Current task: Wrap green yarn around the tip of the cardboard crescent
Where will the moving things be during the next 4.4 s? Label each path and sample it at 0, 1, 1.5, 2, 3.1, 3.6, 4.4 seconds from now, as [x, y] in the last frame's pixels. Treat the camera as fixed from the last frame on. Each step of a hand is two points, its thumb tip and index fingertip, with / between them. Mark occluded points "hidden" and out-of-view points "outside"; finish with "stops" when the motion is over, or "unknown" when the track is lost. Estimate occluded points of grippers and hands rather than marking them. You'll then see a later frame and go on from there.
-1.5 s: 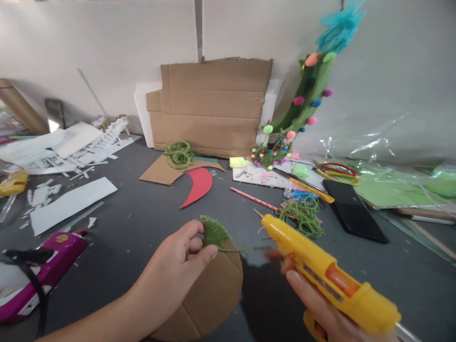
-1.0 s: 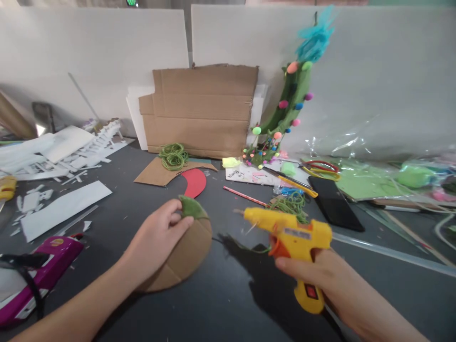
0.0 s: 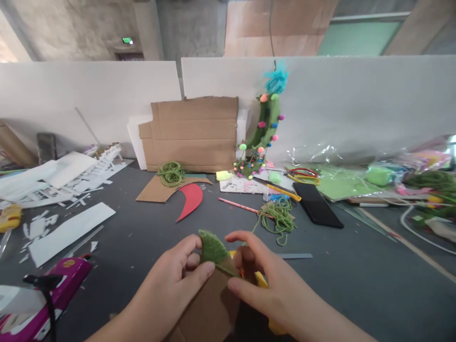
cardboard crescent with green tip: [212, 299] [228, 307] [230, 310] [224, 327] [291, 266] [301, 295] [273, 286]
green yarn strand: [229, 273] [240, 279] [241, 282] [238, 284] [282, 259] [268, 269] [255, 255]
left hand: [213, 262]/[204, 270] [221, 278]/[220, 282] [225, 281]/[224, 284] [223, 283]/[219, 288] [312, 295]/[285, 231] [307, 319]/[296, 247] [259, 277]/[265, 249]
right hand: [236, 279]/[228, 244] [244, 275]/[238, 285] [241, 276]/[244, 287] [239, 282]/[242, 292] [314, 271]/[311, 279] [299, 287]/[292, 289] [270, 268]/[270, 273]

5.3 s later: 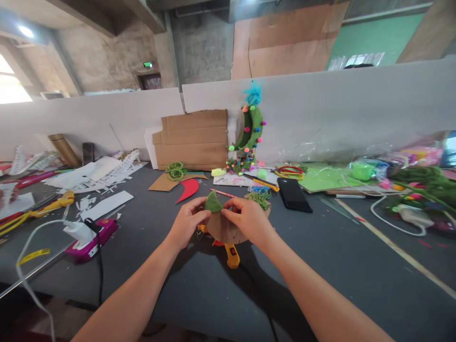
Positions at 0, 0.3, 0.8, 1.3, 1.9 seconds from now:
cardboard crescent with green tip: [225, 229] [225, 234] [226, 236] [216, 232] [193, 190]
green yarn strand: [222, 211] [220, 214] [221, 216] [215, 215] [222, 200]
left hand: [213, 213]/[217, 200] [214, 214]/[217, 203] [211, 220]/[218, 212] [202, 217]/[211, 210] [179, 192]/[180, 189]
right hand: [224, 210]/[223, 213] [223, 213]/[222, 218] [223, 215]/[223, 220] [217, 213]/[217, 214] [229, 204]/[235, 210]

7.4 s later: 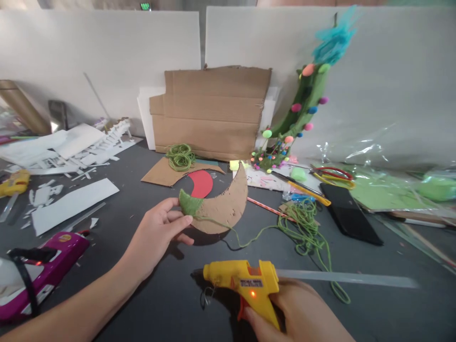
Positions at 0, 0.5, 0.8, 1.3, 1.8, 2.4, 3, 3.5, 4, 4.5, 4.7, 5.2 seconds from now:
cardboard crescent with green tip: [221, 210] [245, 233] [229, 239] [220, 247] [229, 312] [231, 306] [233, 306] [232, 313] [221, 311] [216, 308] [215, 310] [211, 314]
yellow hot glue gun: [249, 283] [255, 307] stops
green yarn strand: [237, 237] [248, 258] [228, 253] [264, 229] [234, 268] [240, 266] [234, 259] [238, 265] [234, 264] [231, 264] [232, 268] [231, 272]
left hand: [194, 213]/[193, 204] [205, 236]/[203, 219] [207, 243]/[208, 225] [188, 222]/[191, 198] [202, 262]/[219, 232] [202, 260]/[220, 233] [203, 256]/[219, 228] [208, 257]/[224, 229] [207, 241]/[219, 223] [205, 237]/[220, 225] [205, 241]/[222, 229] [209, 252]/[223, 231]
right hand: [252, 304]/[239, 302] [265, 279]/[256, 279] [237, 258]/[234, 273] [276, 215]/[283, 227] [237, 282]/[228, 263] [252, 262]/[254, 281] [242, 258]/[240, 272] [236, 266]/[238, 275] [234, 264]/[238, 272] [227, 264]/[232, 272] [230, 270]/[237, 277] [229, 273]/[235, 282]

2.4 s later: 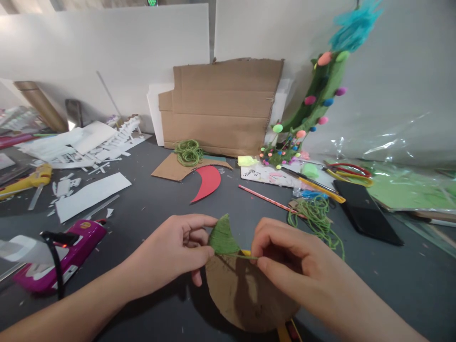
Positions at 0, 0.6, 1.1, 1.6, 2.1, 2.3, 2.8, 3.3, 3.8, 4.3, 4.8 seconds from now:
cardboard crescent with green tip: [242, 293] [243, 293] [243, 299] [232, 296] [227, 294] [227, 295] [222, 299] [223, 294] [223, 294] stops
green yarn strand: [249, 257] [243, 251] [248, 257] [243, 256] [241, 256] [242, 259] [240, 263] [239, 254] [241, 255] [240, 251] [240, 256]
left hand: [213, 250]/[230, 225] [214, 245]/[229, 220] [220, 246]/[234, 221] [218, 231]/[229, 215] [216, 228]/[230, 216] [216, 231]/[233, 220] [220, 241]/[233, 222] [219, 237]/[229, 217] [219, 238]/[230, 217] [219, 233]/[228, 214] [221, 243]/[230, 217]
right hand: [263, 253]/[265, 270] [252, 249]/[250, 263] [247, 256]/[249, 265] [245, 254]/[249, 262] [238, 254]/[243, 262] [241, 260]/[247, 267] [239, 263]/[245, 272] [237, 251]/[241, 263] [240, 253]/[251, 264] [239, 250]/[243, 257] [240, 256]/[246, 267]

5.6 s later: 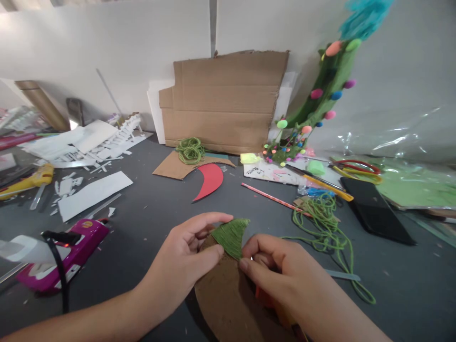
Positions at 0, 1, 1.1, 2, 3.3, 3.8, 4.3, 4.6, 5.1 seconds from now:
cardboard crescent with green tip: [228, 300] [235, 300] [236, 302] [252, 322] outside outside outside outside outside
green yarn strand: [240, 259] [249, 254] [250, 255] [266, 273] [255, 288] [255, 284] [254, 296] [252, 308] [286, 280]
left hand: [224, 249]/[234, 222] [215, 219]/[219, 220] [215, 221]/[216, 224] [227, 230]/[228, 220] [251, 283]/[248, 261] [252, 281]/[252, 259] [248, 303]/[244, 273] [246, 313]/[247, 288] [253, 300]/[248, 265]
right hand: [241, 260]/[245, 274] [248, 256]/[256, 266] [248, 256]/[256, 266] [264, 272]/[274, 287] [256, 286]/[258, 300] [254, 279]/[258, 296] [258, 293]/[261, 306] [256, 302]/[256, 315] [294, 242]/[280, 235]

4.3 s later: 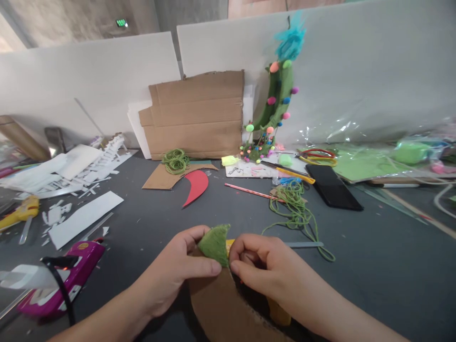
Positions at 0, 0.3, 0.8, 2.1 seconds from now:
cardboard crescent with green tip: [219, 306] [219, 313] [255, 324] outside
green yarn strand: [229, 265] [229, 274] [250, 247] [273, 289]
left hand: [224, 270]/[222, 251] [224, 278]/[225, 262] [226, 266]/[224, 244] [268, 309]/[265, 290]
right hand: [234, 264]/[236, 272] [234, 271]/[234, 280] [260, 221]/[250, 218] [286, 296]/[282, 302]

